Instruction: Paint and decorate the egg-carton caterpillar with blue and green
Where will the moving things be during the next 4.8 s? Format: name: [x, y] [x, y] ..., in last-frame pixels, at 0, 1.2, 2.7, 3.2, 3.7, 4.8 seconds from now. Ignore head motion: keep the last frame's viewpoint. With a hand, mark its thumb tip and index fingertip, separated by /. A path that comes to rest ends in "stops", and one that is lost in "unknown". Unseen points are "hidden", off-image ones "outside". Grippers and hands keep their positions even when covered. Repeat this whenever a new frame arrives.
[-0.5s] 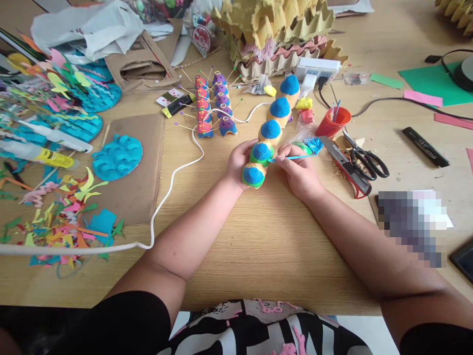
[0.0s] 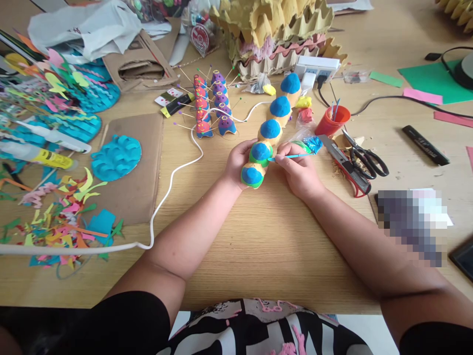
left hand: [258, 139]/[258, 147] [259, 141]/[258, 147] [259, 139]/[259, 146] [257, 137]/[256, 144] [253, 128]/[260, 139] [256, 127]/[252, 144]
right hand: [275, 153]/[281, 161] [278, 152]/[281, 158] [270, 156]/[278, 158] [266, 158]/[273, 160] stops

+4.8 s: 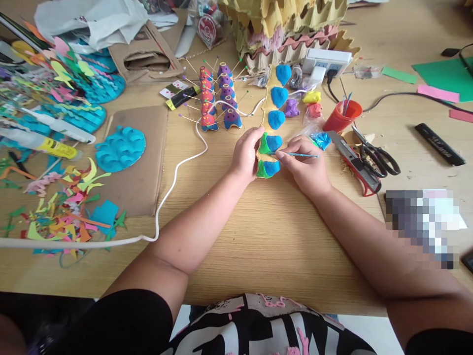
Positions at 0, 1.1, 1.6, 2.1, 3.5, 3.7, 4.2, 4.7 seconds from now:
blue and green egg-carton caterpillar strip: [274, 120] [278, 121] [281, 123] stops
left hand: [264, 120]/[260, 138] [270, 124]/[261, 142] [276, 126]/[262, 145] [277, 129]/[262, 146] [274, 130]/[263, 146] [273, 129]/[264, 146] [277, 129]/[264, 148] [277, 129]/[263, 148]

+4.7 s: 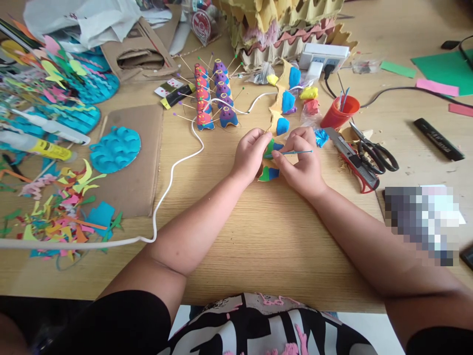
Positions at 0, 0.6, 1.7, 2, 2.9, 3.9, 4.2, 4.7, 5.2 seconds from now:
blue and green egg-carton caterpillar strip: [279, 123] [274, 117] [283, 109] [283, 110] [275, 116] [273, 119] [276, 121] [280, 115] [284, 108]
thin blue sculpting tool: [293, 152] [311, 140] hidden hidden hidden hidden hidden hidden hidden
left hand: [273, 127]/[259, 146] [265, 118]/[259, 138] [270, 124]/[277, 133] [274, 126]/[278, 135] [261, 126]/[274, 122] [260, 125]/[275, 127] [265, 126]/[279, 121] [267, 126]/[279, 124] [279, 131]/[280, 131]
right hand: [269, 153]/[278, 154] [297, 135]/[297, 140] [296, 130]/[286, 142] [294, 129]/[286, 142] [287, 135]/[278, 136] [285, 131]/[280, 137] [288, 129]/[279, 137] [293, 129]/[281, 138] [299, 125]/[290, 139]

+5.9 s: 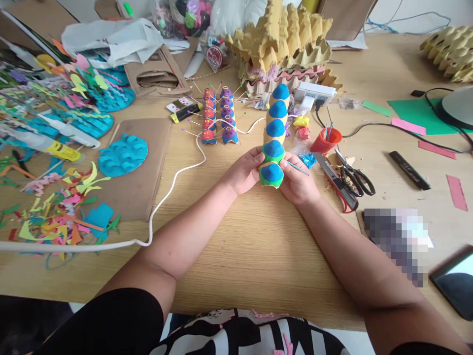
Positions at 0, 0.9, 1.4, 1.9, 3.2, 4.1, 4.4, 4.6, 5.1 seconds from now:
blue and green egg-carton caterpillar strip: [276, 131] [275, 134] [278, 132] [268, 139] [263, 138] [260, 138] [261, 139] [261, 143] [250, 151]
thin blue sculpting tool: [295, 167] [296, 167] [297, 167] [290, 169] [273, 189] stops
black-handled scissors: [353, 176] [353, 176] [353, 176] [353, 176] [350, 174] [303, 176] [302, 175] [313, 170] [319, 163]
left hand: [271, 148]/[272, 150] [267, 143]/[273, 153] [265, 141]/[274, 151] [270, 149]/[270, 145] [260, 133]/[268, 143] [272, 144]/[264, 144] [273, 146]/[265, 145] [268, 148]/[271, 145] [271, 167]/[279, 146]
right hand: [282, 159]/[277, 158] [281, 159]/[277, 157] [285, 155]/[279, 158] [274, 162]/[273, 164] [359, 177]/[358, 169] [286, 170]/[293, 171] [289, 165]/[295, 166] [305, 160]/[304, 162] [310, 159]/[308, 154]

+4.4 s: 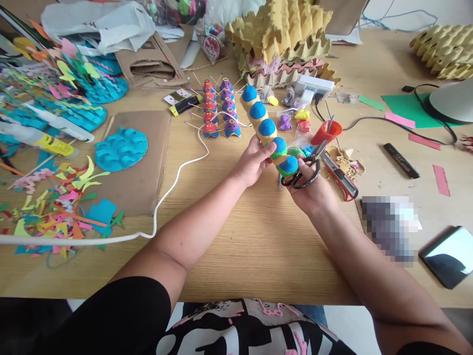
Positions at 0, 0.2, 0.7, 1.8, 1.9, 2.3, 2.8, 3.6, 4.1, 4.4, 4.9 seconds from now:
blue and green egg-carton caterpillar strip: [268, 130] [269, 134] [258, 142] [230, 162] [230, 162] [226, 161] [228, 162] stops
black-handled scissors: [308, 166] [321, 159] [332, 153] [314, 169] [310, 173] [291, 184] stops
left hand: [281, 137]/[271, 137] [277, 139]/[277, 137] [280, 157]/[286, 138] [228, 152]/[250, 147] [226, 151]/[248, 146] [218, 148]/[240, 143] [220, 148]/[242, 143] [221, 149]/[244, 147] [220, 150]/[243, 148] [221, 151]/[243, 148] [224, 151]/[245, 150]
right hand: [296, 156]/[300, 157] [312, 150]/[310, 153] [317, 149]/[314, 145] [286, 185]/[290, 164] [279, 190]/[285, 168] [263, 204]/[273, 176] [260, 204]/[270, 181] [262, 202]/[268, 181] [264, 203]/[268, 181] [264, 201]/[268, 180] [261, 198]/[268, 182]

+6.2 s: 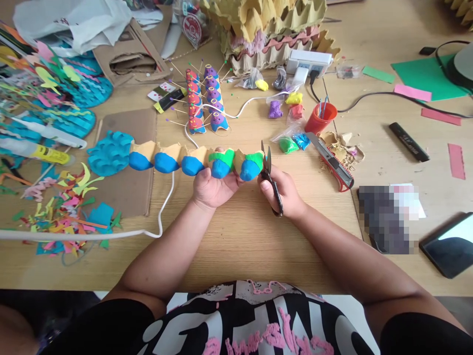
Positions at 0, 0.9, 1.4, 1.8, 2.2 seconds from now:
left hand: [201, 157]/[220, 151] [205, 159]/[219, 155] [206, 164]/[216, 156] [209, 167]/[218, 156] [206, 164]/[217, 155]

